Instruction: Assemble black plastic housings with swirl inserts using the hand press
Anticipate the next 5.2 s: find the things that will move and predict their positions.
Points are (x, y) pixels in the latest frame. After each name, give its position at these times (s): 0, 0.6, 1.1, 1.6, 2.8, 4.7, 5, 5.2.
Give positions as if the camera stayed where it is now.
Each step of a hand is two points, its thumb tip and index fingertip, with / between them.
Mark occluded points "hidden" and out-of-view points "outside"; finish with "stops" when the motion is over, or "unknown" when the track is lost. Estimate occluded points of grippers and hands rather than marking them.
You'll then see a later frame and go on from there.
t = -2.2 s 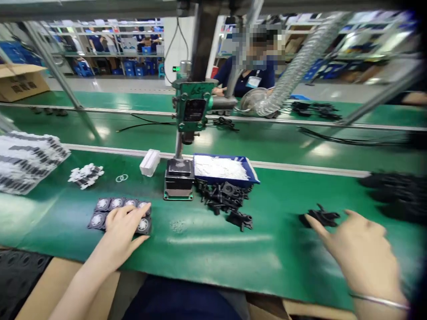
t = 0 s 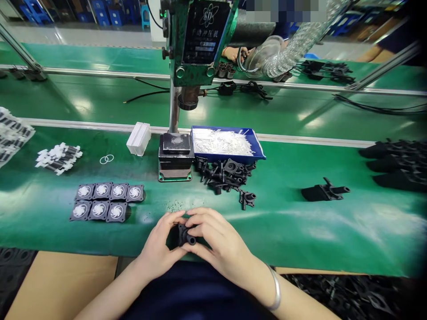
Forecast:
black housing with white swirl insert: (183, 236) (183, 236) (183, 239) (184, 239) (174, 129) outside outside outside
black cover with nozzle: (187, 235) (186, 235) (187, 232) (187, 232) (175, 123) outside outside outside
left hand: (188, 241)/(184, 213) (188, 244)/(185, 216) (192, 250)/(188, 229) (189, 245)/(185, 228) (183, 139)/(172, 124) unknown
right hand: (186, 245)/(188, 239) (184, 241)/(186, 235) (189, 234)/(189, 232) (189, 238)/(189, 218) unknown

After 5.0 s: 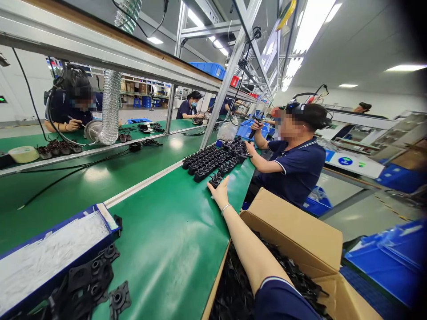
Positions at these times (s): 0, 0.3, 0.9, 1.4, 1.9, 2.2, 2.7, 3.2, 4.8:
black cover with nozzle: (119, 300) (119, 300) (119, 300) (114, 318) outside outside outside hidden outside
right hand: (208, 181)/(221, 175) (212, 178)/(218, 176) (190, 204)/(198, 205) outside/(109, 317) outside outside outside unknown

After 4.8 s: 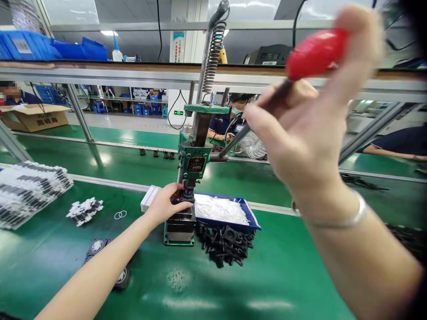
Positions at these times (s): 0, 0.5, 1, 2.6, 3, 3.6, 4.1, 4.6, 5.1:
black housing with white swirl insert: (186, 198) (184, 198) (185, 199) outside hidden hidden hidden hidden hidden
black housing with white swirl insert: (120, 271) (120, 271) (120, 271) (120, 271) (120, 271) (120, 271) (134, 287) (188, 308) (186, 305)
black cover with nozzle: (187, 193) (186, 193) (185, 194) outside hidden hidden hidden hidden hidden
black cover with nozzle: hidden hidden hidden hidden hidden (253, 259) (211, 290) (208, 285) (190, 296)
press lever with red knob: (270, 105) (290, 160) hidden hidden (229, 129) stops
right hand: (243, 111)/(291, 47) (266, 152)/outside unknown

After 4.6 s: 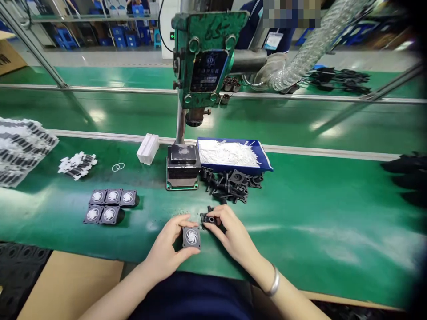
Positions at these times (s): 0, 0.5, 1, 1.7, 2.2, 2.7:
black housing with white swirl insert: (191, 237) (189, 235) (187, 235) (186, 220) (185, 141) (184, 142)
black cover with nozzle: (211, 220) (193, 235) (191, 236) (186, 214) (186, 136) (185, 137)
left hand: (196, 250)/(189, 218) (195, 248)/(188, 217) (195, 248)/(188, 217) (191, 227)/(188, 205) (194, 149)/(183, 134) (193, 148)/(185, 134)
right hand: (208, 222)/(207, 216) (192, 246)/(197, 238) (188, 245)/(191, 235) (221, 205)/(219, 188) unknown

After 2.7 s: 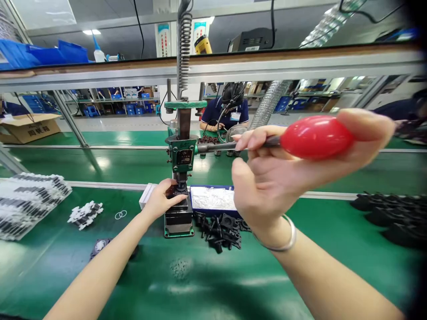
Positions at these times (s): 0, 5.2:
press lever with red knob: (260, 143) (201, 88)
left hand: (186, 197)/(180, 186) (273, 310)/(290, 303)

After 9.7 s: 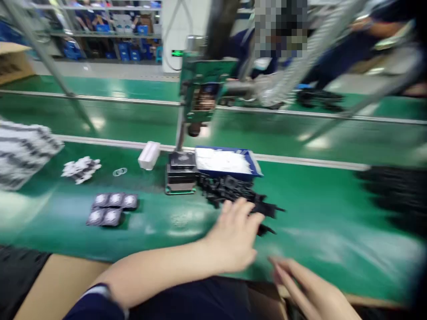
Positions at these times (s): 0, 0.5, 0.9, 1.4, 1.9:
black housing with white swirl insert: (130, 202) (160, 213) (190, 223) (194, 231) (191, 228)
black cover with nozzle: hidden (266, 225) (208, 230) (209, 226) (195, 228)
left hand: (254, 252)/(259, 215) (136, 198)/(142, 192) (193, 233)/(196, 214) (193, 241)/(190, 212) (191, 239)/(189, 213)
right hand: (275, 251)/(270, 244) (264, 223)/(264, 225) (218, 239)/(210, 233) (206, 227)/(206, 224) (191, 234)/(191, 226)

